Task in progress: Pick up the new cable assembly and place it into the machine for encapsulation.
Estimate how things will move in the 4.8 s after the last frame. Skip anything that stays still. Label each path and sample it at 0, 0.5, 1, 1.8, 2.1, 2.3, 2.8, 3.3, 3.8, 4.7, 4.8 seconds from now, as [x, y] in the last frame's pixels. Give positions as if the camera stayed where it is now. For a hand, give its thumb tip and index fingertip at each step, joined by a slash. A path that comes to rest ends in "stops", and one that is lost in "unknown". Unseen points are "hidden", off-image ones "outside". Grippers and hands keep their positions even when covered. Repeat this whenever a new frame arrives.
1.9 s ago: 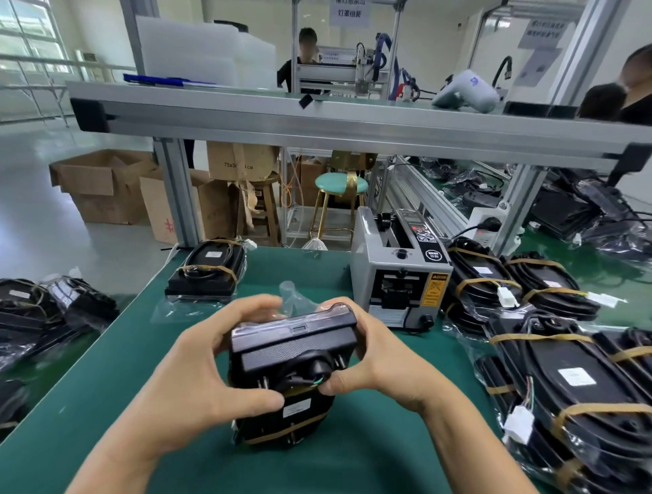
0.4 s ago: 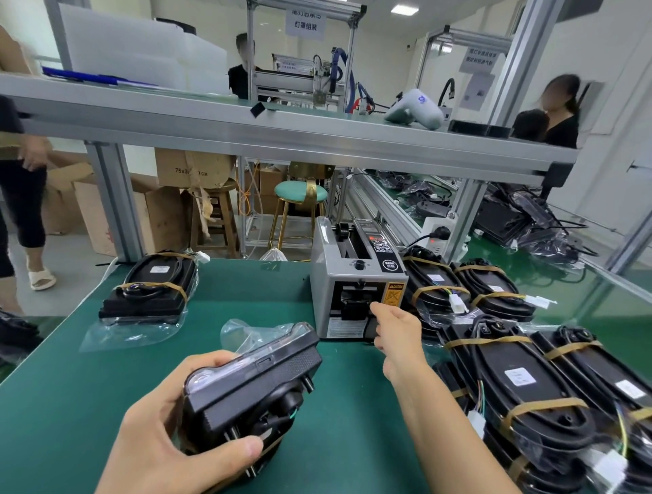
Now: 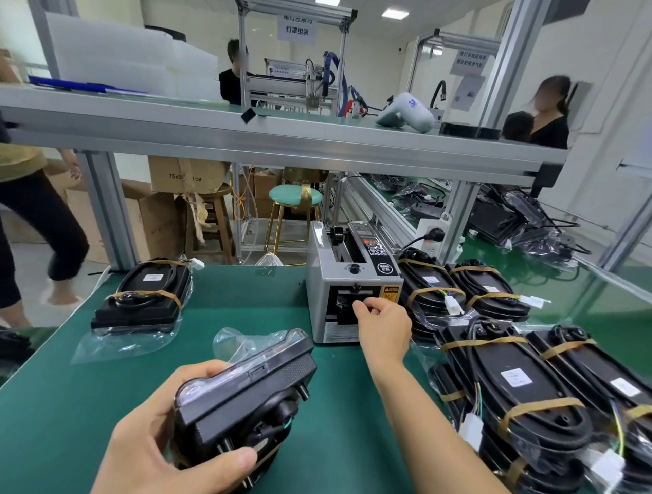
black cable assembly with tan bands: [242, 407] [239, 408] [245, 411] [234, 410] [227, 402] [224, 408] [223, 429] [227, 443] [237, 427] [237, 426] [245, 409]
piece of black tape: hidden hidden [365, 332] [296, 356] [253, 370] [218, 382] [225, 387] [232, 385] [238, 367] [239, 372] [268, 340]
left hand: [251, 489]/[241, 377] outside/[237, 377] [267, 482]/[242, 379] [262, 416]/[271, 375] [256, 415]/[266, 360] [250, 423]/[258, 360] [244, 400]/[249, 371] [249, 396]/[254, 370] [230, 376]/[235, 375] [255, 394]/[242, 367] [276, 431]/[241, 356]
right hand: [360, 299]/[357, 304] [367, 304]/[372, 313] [362, 318]/[356, 327] [248, 352]/[255, 364] [237, 382]/[235, 379] [239, 382]/[225, 377] [242, 387]/[252, 393] [246, 390]/[253, 400] [257, 350]/[250, 349] [247, 357]/[254, 374] [266, 334]/[276, 356]

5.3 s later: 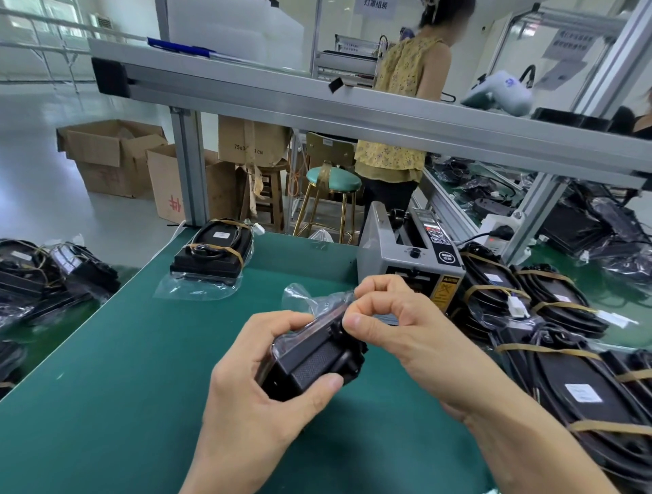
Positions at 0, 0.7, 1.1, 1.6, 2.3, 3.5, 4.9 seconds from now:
black cable assembly with tan bands: [311, 359] [314, 360] [314, 362] [303, 362] [259, 372] [307, 353] [298, 355]
left hand: [345, 391]/[322, 324] [347, 392]/[324, 326] [346, 389]/[325, 326] [332, 400]/[307, 329] [228, 393]/[233, 323] [300, 405]/[278, 343] [294, 402]/[281, 346]
right hand: [337, 319]/[346, 341] [328, 321]/[338, 342] [327, 323]/[335, 336] [310, 347]/[332, 290] [284, 415]/[277, 333] [418, 293]/[418, 291] [340, 306]/[340, 328]

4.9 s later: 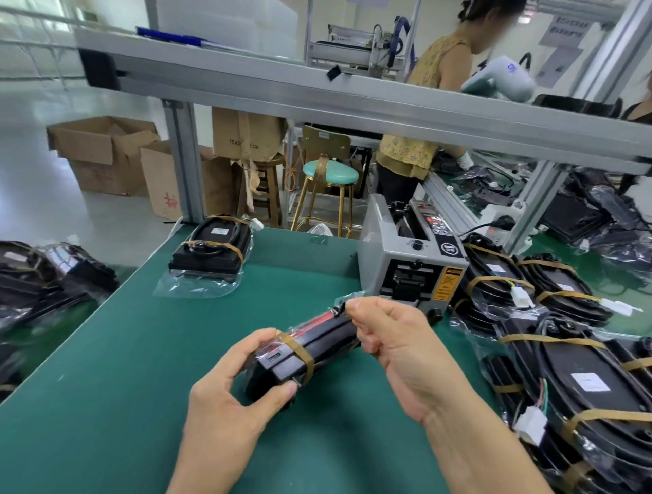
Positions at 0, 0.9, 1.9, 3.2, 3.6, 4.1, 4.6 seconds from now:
black cable assembly with tan bands: [303, 351] [307, 352] [311, 348] [314, 350] [315, 348] [315, 347] [292, 367]
piece of black tape: [341, 307] [400, 359] stops
piece of black tape: hidden hidden hidden hidden hidden [409, 302] [300, 352]
right hand: [345, 301]/[346, 323] [438, 354]/[433, 363] [414, 280]/[425, 287] [412, 281]/[411, 283] [424, 288]/[433, 292] [409, 304]/[421, 312] [300, 341]/[297, 356]

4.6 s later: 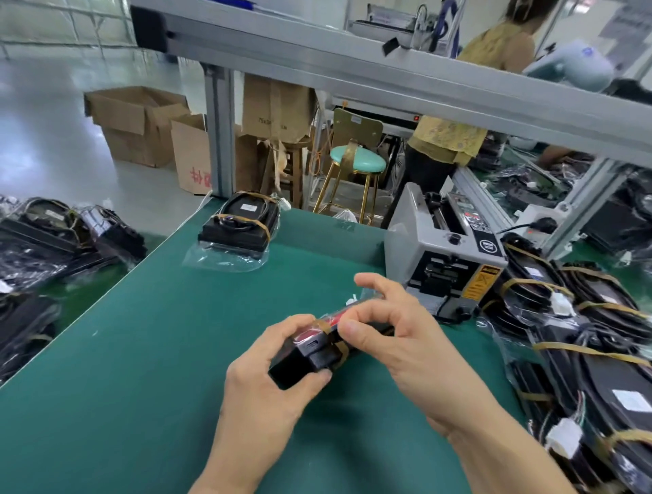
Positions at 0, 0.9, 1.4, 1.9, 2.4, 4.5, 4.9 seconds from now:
black cable assembly with tan bands: [321, 348] [314, 348] [313, 348] [308, 348] [311, 350] [363, 358] [349, 354]
left hand: [325, 381]/[320, 328] [326, 375]/[317, 326] [324, 374]/[315, 326] [326, 372]/[317, 325] [325, 378]/[319, 328] [370, 378]/[372, 330] [349, 377]/[356, 325]
right hand: [334, 323]/[332, 337] [307, 333]/[305, 348] [310, 330]/[308, 350] [308, 330]/[306, 352] [311, 332]/[311, 352] [429, 288]/[426, 281] [447, 277]/[447, 274]

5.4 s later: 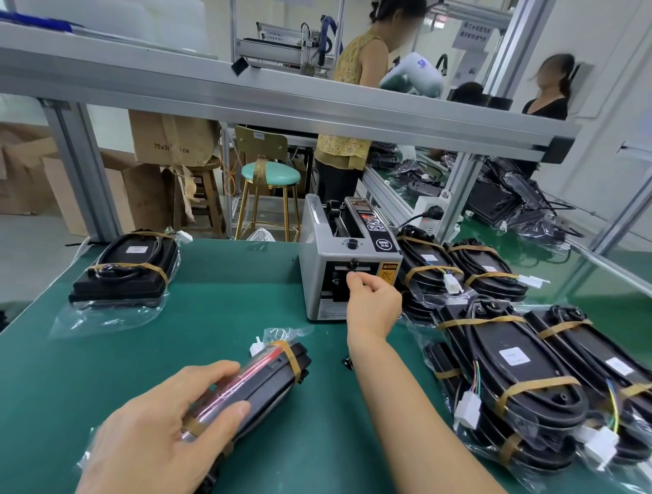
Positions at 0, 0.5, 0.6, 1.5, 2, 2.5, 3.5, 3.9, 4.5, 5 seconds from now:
black cable assembly with tan bands: [247, 397] [246, 396] [246, 398] [245, 400] [248, 398] [246, 397] [221, 405] [210, 417] [246, 385] [243, 380]
piece of black tape: hidden [359, 306] [358, 308] [350, 359] stops
piece of black tape: hidden hidden hidden hidden hidden hidden [263, 357] [232, 385] [310, 336] [350, 357]
left hand: [246, 424]/[245, 363] [245, 425]/[244, 363] [243, 424]/[245, 363] [250, 425]/[247, 362] [245, 426]/[246, 371] [248, 425]/[247, 362] [231, 454]/[201, 388] [227, 439]/[195, 393] [251, 411]/[249, 374] [245, 435]/[238, 372]
right hand: [352, 276]/[346, 276] [362, 288]/[359, 285] [361, 294]/[356, 291] [376, 335]/[377, 343] [358, 281]/[357, 283] [353, 280]/[366, 287] [283, 352]/[273, 358] [266, 357]/[258, 374] [305, 336]/[297, 346] [375, 351]/[365, 354]

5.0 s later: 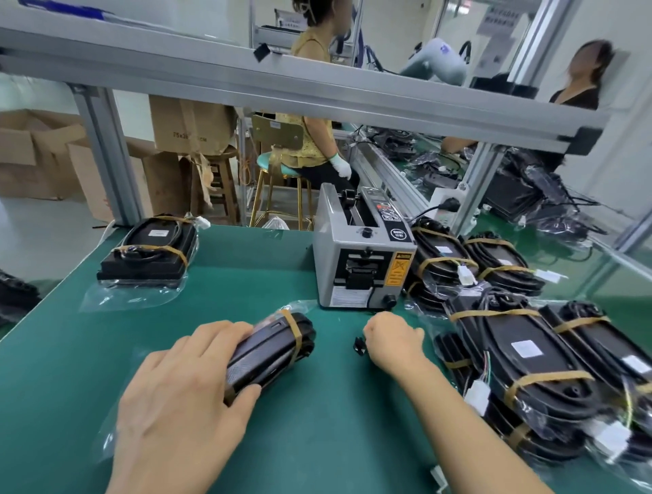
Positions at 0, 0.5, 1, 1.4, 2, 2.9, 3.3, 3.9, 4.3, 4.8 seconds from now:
piece of black tape: hidden hidden hidden [375, 270] [286, 319] [274, 324] [276, 325] hidden hidden hidden
left hand: [260, 407]/[255, 349] [258, 386]/[250, 336] [258, 383]/[252, 334] [260, 390]/[255, 331] [255, 380]/[253, 320] [252, 395]/[268, 335] [247, 410]/[275, 349] [248, 395]/[278, 344] [252, 390]/[270, 338] [252, 394]/[276, 337]
right hand: [386, 338]/[376, 341] [375, 272]/[373, 270] [366, 264]/[371, 268] [378, 270]/[385, 278] [291, 314]/[285, 322] [277, 324]/[271, 331] [280, 325]/[274, 337] [287, 323]/[290, 316] [283, 320]/[290, 300] [275, 322]/[280, 308]

